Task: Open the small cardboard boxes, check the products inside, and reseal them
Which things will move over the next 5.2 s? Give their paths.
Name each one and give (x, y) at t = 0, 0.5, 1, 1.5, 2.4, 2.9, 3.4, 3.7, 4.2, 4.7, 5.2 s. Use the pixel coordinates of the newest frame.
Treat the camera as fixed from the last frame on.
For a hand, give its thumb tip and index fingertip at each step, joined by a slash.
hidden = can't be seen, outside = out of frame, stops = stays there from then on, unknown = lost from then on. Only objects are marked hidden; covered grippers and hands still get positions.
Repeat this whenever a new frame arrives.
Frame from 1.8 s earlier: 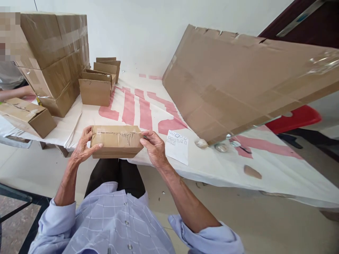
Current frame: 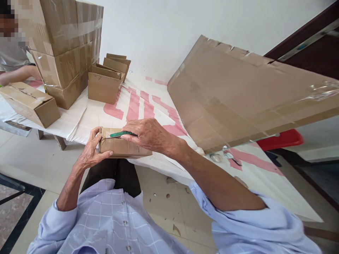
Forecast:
small cardboard box: (123, 144) (124, 143) (125, 144) (126, 144) (126, 145) (129, 143) (127, 143) (128, 139) (127, 136) (127, 138) (128, 139)
green utility knife: (122, 134) (122, 133) (121, 133) (124, 135) (125, 136) (128, 134) (175, 137) (163, 139) hidden hidden hidden
left hand: (114, 153)/(110, 133) (114, 152)/(111, 134) (114, 152)/(111, 134) (115, 153)/(111, 136) (115, 154)/(112, 135) (116, 158)/(111, 129) (114, 154)/(110, 131) (115, 152)/(111, 125) (112, 147)/(109, 119) (112, 148)/(110, 122) (116, 142)/(113, 132)
right hand: (121, 136)/(122, 136) (123, 132)/(125, 134) (121, 133)/(125, 132) (126, 134)/(131, 134) (126, 137)/(128, 135) (129, 135)/(133, 137) (169, 135)/(168, 137) (162, 140)/(160, 140) (143, 133)/(140, 130) (140, 141)/(141, 141) (116, 128)/(112, 131)

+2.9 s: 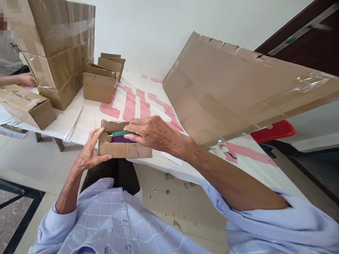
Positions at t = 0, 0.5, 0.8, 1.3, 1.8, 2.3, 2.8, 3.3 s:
green utility knife: (123, 133) (169, 134) (159, 137) hidden hidden hidden (156, 149) (156, 149)
left hand: (113, 157)/(106, 129) (111, 153)/(106, 131) (111, 152)/(107, 125) (109, 146)/(105, 119) (109, 148)/(106, 122) (112, 141)/(109, 131) (107, 132)/(107, 137) (104, 129)/(105, 136)
right hand: (124, 135)/(128, 136) (164, 132)/(163, 134) (158, 138)/(156, 138) (139, 132)/(136, 129) (135, 140)/(137, 139) (111, 127)/(108, 131) (109, 128)/(108, 134) (114, 146)/(110, 151)

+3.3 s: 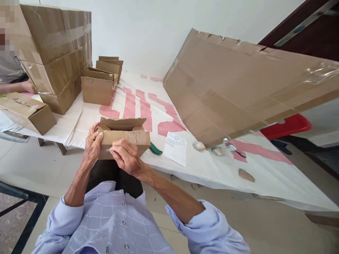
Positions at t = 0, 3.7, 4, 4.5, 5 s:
small cardboard box: (124, 139) (127, 147) (126, 147) (123, 139) (124, 143)
left hand: (103, 132)/(105, 139) (107, 141)/(108, 137) (105, 137)/(108, 133) (111, 148)/(109, 126) (114, 153)/(113, 128)
right hand: (113, 150)/(109, 154) (194, 141)/(193, 151) (195, 144)/(191, 136) (143, 145)/(140, 136) (133, 159)/(128, 149)

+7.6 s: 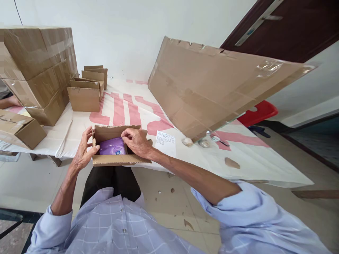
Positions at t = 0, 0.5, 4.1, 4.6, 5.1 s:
purple tissue pack: (113, 147) (116, 148) (121, 85) (134, 105) (249, 68)
left hand: (99, 145)/(92, 126) (102, 145)/(95, 127) (111, 100)/(108, 84) (108, 106)/(117, 95) (105, 120)/(102, 101)
right hand: (124, 137)/(121, 139) (121, 150)/(125, 148) (141, 79)/(125, 77) (144, 89)/(134, 94) (267, 70)/(254, 72)

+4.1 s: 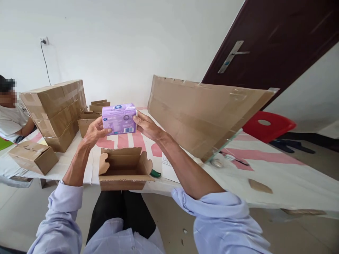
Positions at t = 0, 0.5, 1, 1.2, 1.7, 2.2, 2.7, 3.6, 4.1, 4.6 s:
small cardboard box: (124, 170) (124, 170) (124, 170) (124, 170) (130, 170) (125, 159) (126, 163) (131, 162) (120, 150) (125, 147)
purple tissue pack: (119, 119) (132, 133) (213, 103) (227, 123) (160, 141) (105, 136) (106, 140) (99, 130) (95, 132) (95, 132)
left hand: (112, 130)/(110, 118) (111, 135)/(117, 126) (108, 145)/(106, 131) (106, 158)/(104, 147) (115, 175)/(114, 163) (109, 171)/(107, 161) (108, 151)/(111, 141) (105, 139)/(103, 129) (106, 153)/(106, 149) (103, 155)/(101, 145)
right hand: (132, 116)/(122, 113) (139, 120)/(132, 123) (230, 103)/(223, 103) (243, 124)/(246, 120) (164, 141)/(165, 138) (115, 128)/(115, 128) (142, 143)/(135, 145) (141, 150)/(140, 152) (145, 136)/(139, 141) (142, 157)/(134, 153)

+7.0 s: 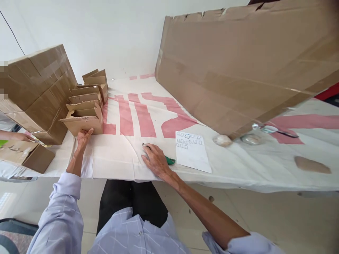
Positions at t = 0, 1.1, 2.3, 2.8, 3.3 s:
right hand: (143, 154)/(140, 148) (147, 157)/(143, 151) stops

